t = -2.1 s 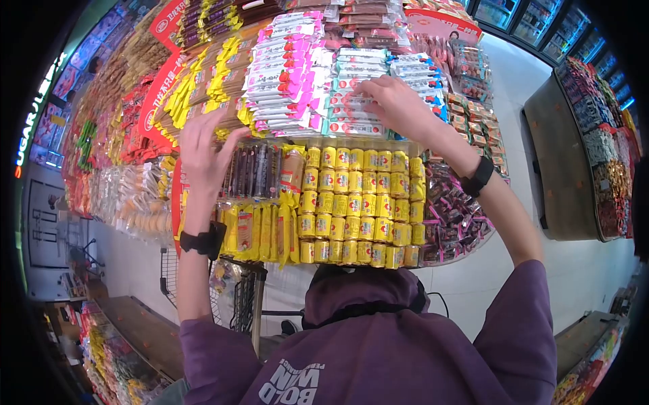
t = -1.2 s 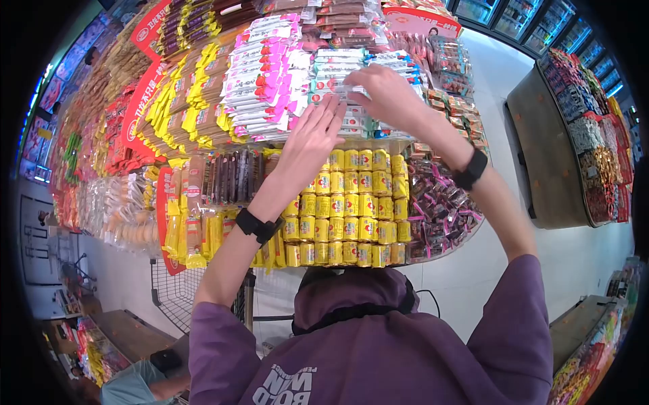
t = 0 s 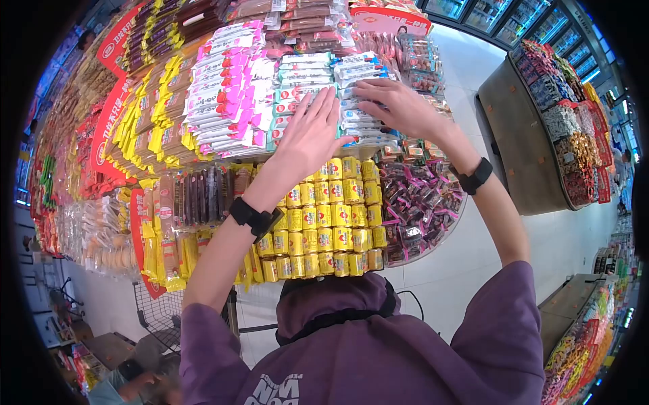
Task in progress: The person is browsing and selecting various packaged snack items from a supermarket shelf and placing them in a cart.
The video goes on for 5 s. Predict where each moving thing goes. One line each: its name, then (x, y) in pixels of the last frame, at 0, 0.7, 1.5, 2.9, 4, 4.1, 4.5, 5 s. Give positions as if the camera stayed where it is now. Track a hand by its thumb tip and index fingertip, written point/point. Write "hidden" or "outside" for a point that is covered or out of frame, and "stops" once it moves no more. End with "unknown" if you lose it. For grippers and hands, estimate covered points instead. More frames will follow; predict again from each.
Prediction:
left hand: (350, 140)/(335, 95) (379, 135)/(361, 85) (363, 244)/(362, 226) (358, 263)/(358, 249) (354, 275)/(354, 265) stops
right hand: (362, 107)/(357, 91) (342, 69)/(338, 60) (414, 200)/(418, 184) (418, 179)/(419, 171) (374, 249)/(369, 232) (372, 253)/(366, 233) (371, 248)/(372, 227) (362, 229)/(363, 222)

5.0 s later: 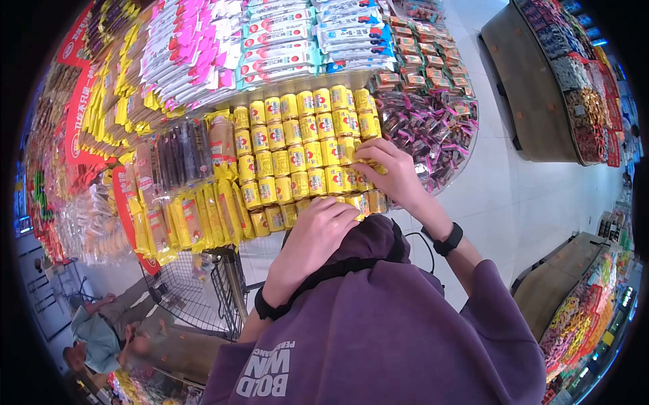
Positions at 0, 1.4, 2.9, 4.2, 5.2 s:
small yellow cylindrical snack pack: (377, 201) (363, 199) hidden hidden hidden
left hand: (355, 225)/(354, 215) (332, 217)/(338, 208) (253, 258)/(254, 248) (220, 266)/(221, 259) (229, 281)/(225, 282)
right hand: (359, 168)/(360, 159) (370, 213)/(370, 190) (258, 229)/(252, 223) (206, 213)/(201, 205) (147, 225)/(142, 215)

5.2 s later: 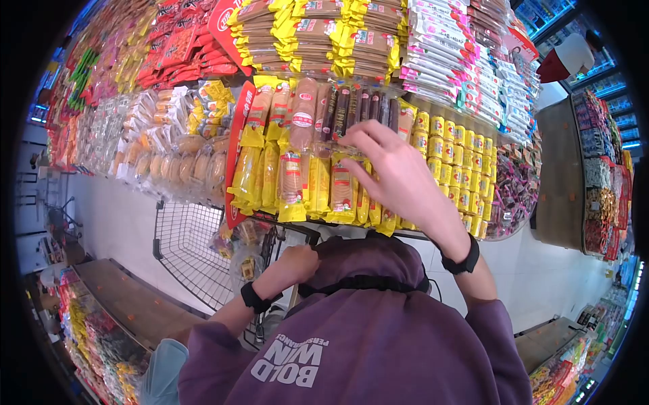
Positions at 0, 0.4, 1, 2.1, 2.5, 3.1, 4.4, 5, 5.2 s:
black wire shopping cart: (215, 251) (214, 250) (218, 253) (231, 268) (225, 270) (211, 256) (183, 241) stops
clear plastic bag of snacks: (246, 265) (246, 265) (246, 265) (244, 264) (247, 265) (219, 262) (209, 258) stops
golden wrapped pastry block: hidden hidden hidden hidden hidden (203, 262) (192, 243) (182, 236) (175, 237)
left hand: (317, 266)/(306, 265) (296, 266)/(295, 269) (281, 261)/(285, 264) (233, 269)/(230, 259) (222, 258)/(223, 252) (207, 266)/(200, 259) (189, 262)/(178, 258) (198, 263)/(180, 237) (179, 247)/(186, 224)
right hand: (349, 165)/(352, 150) (307, 269)/(296, 262) (292, 266)/(278, 264) (250, 257)/(255, 255) (244, 252)/(247, 253) (230, 250)/(235, 250) (205, 256)/(206, 242) (186, 255)/(180, 227) (188, 263)/(168, 231)

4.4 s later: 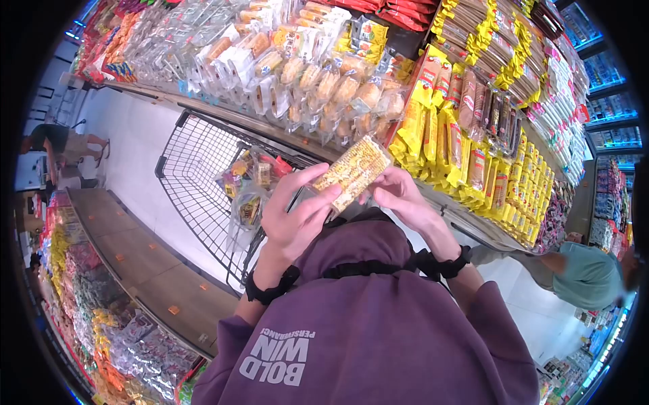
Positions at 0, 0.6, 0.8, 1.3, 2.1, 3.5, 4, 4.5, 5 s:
golden wrapped pastry block: (352, 173) (363, 159) (361, 156) (413, 118) (371, 54) hidden hidden hidden hidden
left hand: (329, 198)/(337, 186) (371, 200)/(356, 159) (360, 171)/(362, 147) (404, 143)/(381, 96) (377, 78)/(358, 38) (248, 53)/(248, 45) (236, 48)/(236, 45) (246, 54)/(241, 43) (287, 123)/(294, 111)
right hand: (369, 194)/(356, 179) (354, 185)/(373, 146) (375, 194)/(390, 142) (430, 154)/(440, 100) (386, 81)/(391, 35) unknown

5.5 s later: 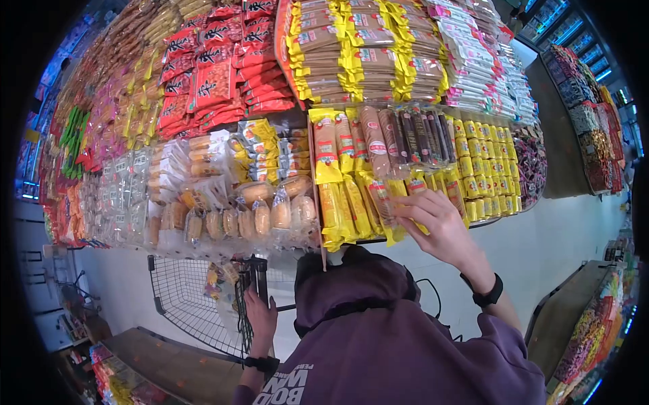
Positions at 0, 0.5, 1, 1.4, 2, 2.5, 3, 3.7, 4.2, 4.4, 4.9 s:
clear plastic bag of snacks: (235, 305) (235, 305) (235, 305) (235, 305) (235, 305) (246, 302) (249, 302) (248, 301) (234, 303) (222, 309) (228, 355)
white and teal snack stick packet: hidden hidden hidden hidden hidden hidden hidden hidden hidden (224, 310) (240, 312)
left hand: (271, 299)/(254, 284) (269, 294)/(262, 297) (261, 294)/(263, 293) (268, 297)/(265, 292) (224, 313)/(227, 310) (245, 300)/(244, 296) (247, 290)/(248, 289) (247, 295)/(242, 289) (241, 302)/(234, 296) (227, 313)/(222, 311) (227, 315)/(224, 312)
right hand: (405, 221)/(402, 213) (381, 279)/(368, 271) (305, 332)/(293, 325) (277, 326)/(269, 318) (236, 292)/(232, 281) (236, 284)/(235, 280) (238, 282)/(238, 280) (237, 282)/(237, 280) (238, 284)/(239, 279) (241, 285)/(241, 280) (268, 298)/(261, 309)

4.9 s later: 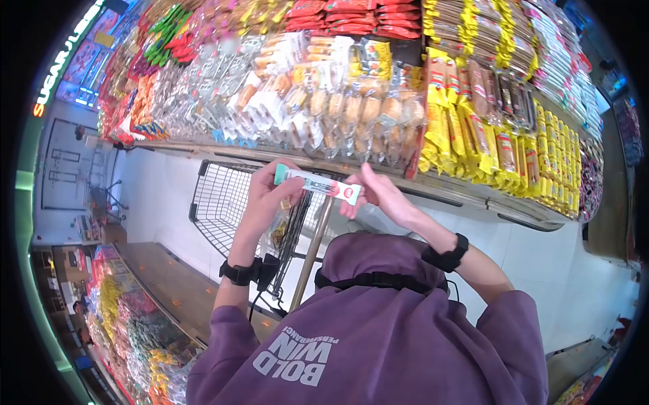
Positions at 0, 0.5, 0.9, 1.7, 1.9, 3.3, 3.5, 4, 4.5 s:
white and teal snack stick packet: (317, 184) (447, 179) (526, 202) (534, 147) (535, 137) (586, 151) (586, 155) (593, 120) (577, 110)
left hand: (302, 180)/(300, 177) (442, 189)/(450, 162) (509, 222)/(514, 201) (541, 154)/(537, 137) (538, 142)/(536, 129) (590, 159)/(582, 141) (589, 158)/(581, 143) (554, 83)/(534, 72) (563, 87)/(542, 71)
right hand: (354, 179)/(340, 192) (478, 192)/(484, 185) (528, 209)/(533, 198) (539, 165)/(552, 155) (541, 154)/(554, 143) (586, 160)/(588, 150) (587, 163)/(588, 156) (593, 119)/(584, 112) (579, 107)/(569, 100)

